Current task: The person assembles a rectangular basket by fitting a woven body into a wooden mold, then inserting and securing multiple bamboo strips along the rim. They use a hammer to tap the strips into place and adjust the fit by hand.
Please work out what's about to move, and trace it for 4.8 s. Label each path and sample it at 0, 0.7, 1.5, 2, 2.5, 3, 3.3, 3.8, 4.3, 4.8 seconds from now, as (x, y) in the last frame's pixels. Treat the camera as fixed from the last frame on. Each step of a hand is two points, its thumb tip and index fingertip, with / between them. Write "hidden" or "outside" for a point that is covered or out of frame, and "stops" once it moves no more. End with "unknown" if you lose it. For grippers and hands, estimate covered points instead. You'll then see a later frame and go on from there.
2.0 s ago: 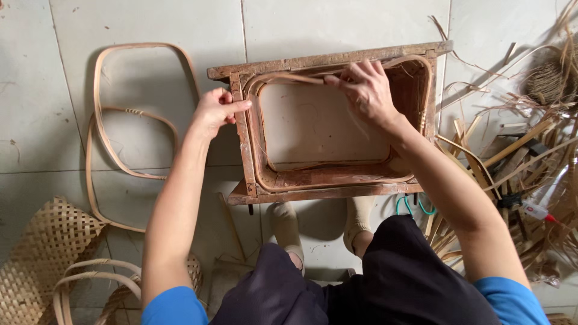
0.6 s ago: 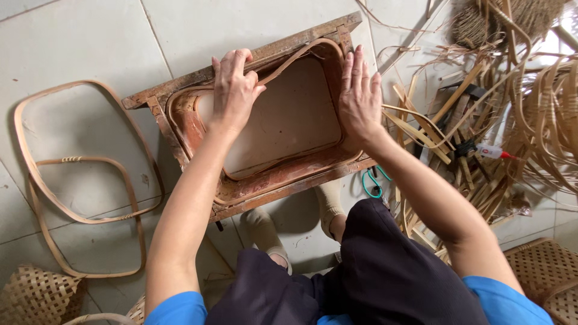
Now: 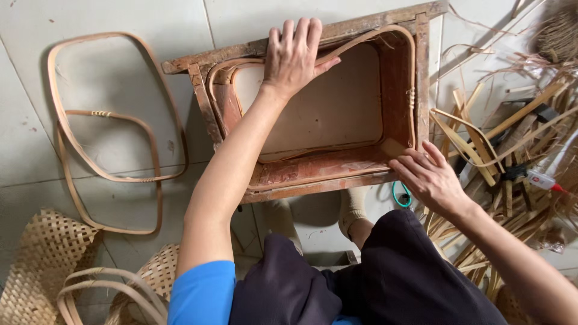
rounded rectangular bamboo hoop, darker: (312, 108) (310, 112) (303, 101) (299, 102) (305, 99) (313, 103) (325, 100) (339, 101) (339, 98) (296, 56)
rounded rectangular bamboo hoop, lighter: (117, 107) (117, 107) (117, 107) (117, 107) (117, 107) (117, 107) (117, 107) (117, 107) (117, 107) (72, 111)
left hand: (340, 57)/(310, 19) (343, 57)/(315, 27) (317, 188)/(316, 159) (321, 185)/(326, 159) (320, 186)/(319, 162) (327, 184)/(316, 157) (326, 183)/(317, 163) (322, 175)/(319, 165) (185, 163)/(169, 150) (149, 165)/(146, 161)
right hand: (404, 178)/(393, 159) (305, 179)/(309, 170) (346, 182)/(335, 156) (348, 182)/(336, 159) (350, 180)/(336, 160) (345, 185)/(333, 151) (340, 183)/(326, 158) (341, 173)/(331, 158) (355, 193)/(339, 178) (337, 178)/(308, 161)

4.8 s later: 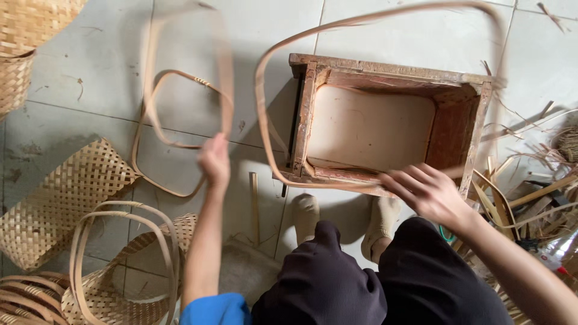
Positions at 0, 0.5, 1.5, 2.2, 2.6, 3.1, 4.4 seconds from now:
rounded rectangular bamboo hoop, darker: (377, 97) (243, 105) stops
rounded rectangular bamboo hoop, lighter: (188, 77) (280, 40) (401, 115) (394, 119) (397, 114) (394, 116) (384, 129)
left hand: (222, 142)/(221, 137) (303, 173)/(304, 167) (331, 192)/(319, 171) (335, 190)/(316, 176) (336, 188)/(319, 174) (336, 188)/(319, 175) (314, 109)/(304, 106)
right hand: (399, 198)/(381, 174) (375, 145)/(357, 90) (396, 192)/(378, 180) (455, 184)/(492, 162) (456, 186)/(489, 162) (448, 189)/(477, 163) (411, 78)/(398, 69)

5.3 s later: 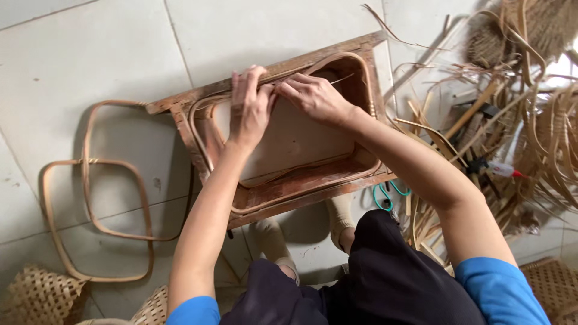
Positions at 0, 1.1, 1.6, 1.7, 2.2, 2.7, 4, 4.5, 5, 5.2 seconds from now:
rounded rectangular bamboo hoop, lighter: (284, 132) (286, 128) (292, 134) (290, 133) (286, 123) (302, 120) stops
pair of pale bamboo hoops: outside outside outside outside outside outside outside outside outside (64, 291)
left hand: (268, 95)/(268, 86) (284, 89)/(270, 62) (307, 88)/(278, 62) (307, 85)/(279, 63) (315, 185)/(300, 137) (291, 187)/(284, 163) (202, 154)/(185, 139) (148, 324)/outside (168, 315)/(170, 310) (175, 280)/(168, 267)
right hand: (296, 94)/(282, 81) (317, 152)/(302, 134) (284, 203)/(287, 194) (284, 202)/(288, 193) (336, 193)/(317, 169) (330, 179)/(306, 161) (303, 68)/(301, 48) (329, 71)/(329, 56) (330, 100)/(327, 83) (332, 108)/(323, 95)

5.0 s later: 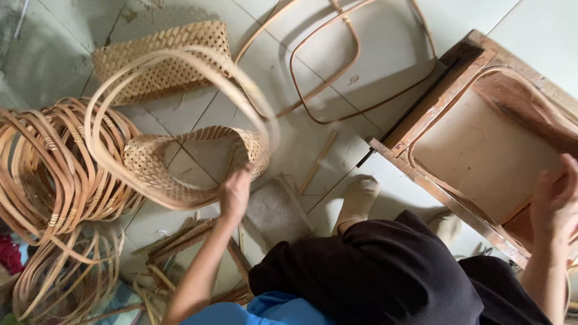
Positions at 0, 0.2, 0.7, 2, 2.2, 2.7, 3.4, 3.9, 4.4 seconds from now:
pair of pale bamboo hoops: (181, 126) (239, 86) (281, 17) (290, 23) stops
woven bamboo basket body loop: (195, 167) (195, 167) (195, 167) (474, 78) (544, 179) (516, 178) (523, 162) (520, 161) (558, 141)
left hand: (247, 171)/(250, 170) (275, 158)/(283, 146) (292, 96)/(283, 65) (452, 193)/(474, 192) (493, 228)/(521, 232) (498, 228)/(499, 229) (544, 143)/outside (544, 142)/outside (536, 67)/(541, 12)
right hand: (546, 175)/(564, 162) (525, 182)/(538, 166) (520, 190)/(530, 179) outside outside outside/(568, 151) (572, 171)/(574, 163) (560, 177)/(566, 152) outside

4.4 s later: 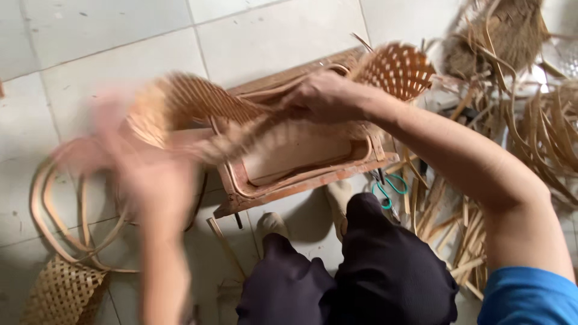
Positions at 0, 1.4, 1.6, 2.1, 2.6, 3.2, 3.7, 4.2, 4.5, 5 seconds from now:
woven bamboo basket body loop: (280, 110) (288, 139) (293, 139) (282, 146) (279, 144) (276, 143) (268, 145) (274, 140) (278, 144) (272, 143)
left hand: (165, 138)/(130, 118) (205, 173)/(198, 148) (218, 168)/(216, 153) (224, 147)/(215, 152) (264, 156)/(261, 137) (267, 150)/(264, 147) (274, 154)/(267, 135) (221, 134)/(201, 102) (209, 125)/(193, 106) (246, 152)/(239, 130)
right hand: (286, 114)/(278, 112) (306, 138)/(289, 128) (306, 135)/(289, 130) (281, 145)/(283, 145) (279, 150)/(278, 145) (341, 130)/(343, 115) (334, 134)/(333, 131) (310, 135)/(307, 117) (269, 129)/(266, 123) (283, 164)/(275, 154)

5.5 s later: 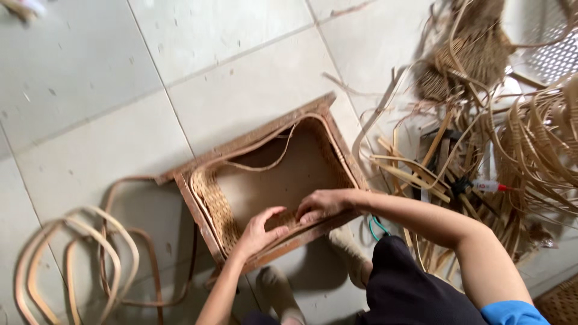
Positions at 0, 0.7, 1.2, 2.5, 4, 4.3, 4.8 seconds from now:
left hand: (289, 229)/(283, 207) (285, 216)/(295, 207) (293, 209)/(291, 191) (277, 146)/(255, 123) (270, 145)/(252, 121) (272, 142)/(251, 120) (270, 138)/(248, 127)
right hand: (303, 223)/(300, 217) (352, 231)/(329, 193) (356, 220)/(361, 203) (255, 220)/(244, 208) (262, 135)/(260, 128) (264, 173)/(258, 166) (256, 163)/(254, 159)

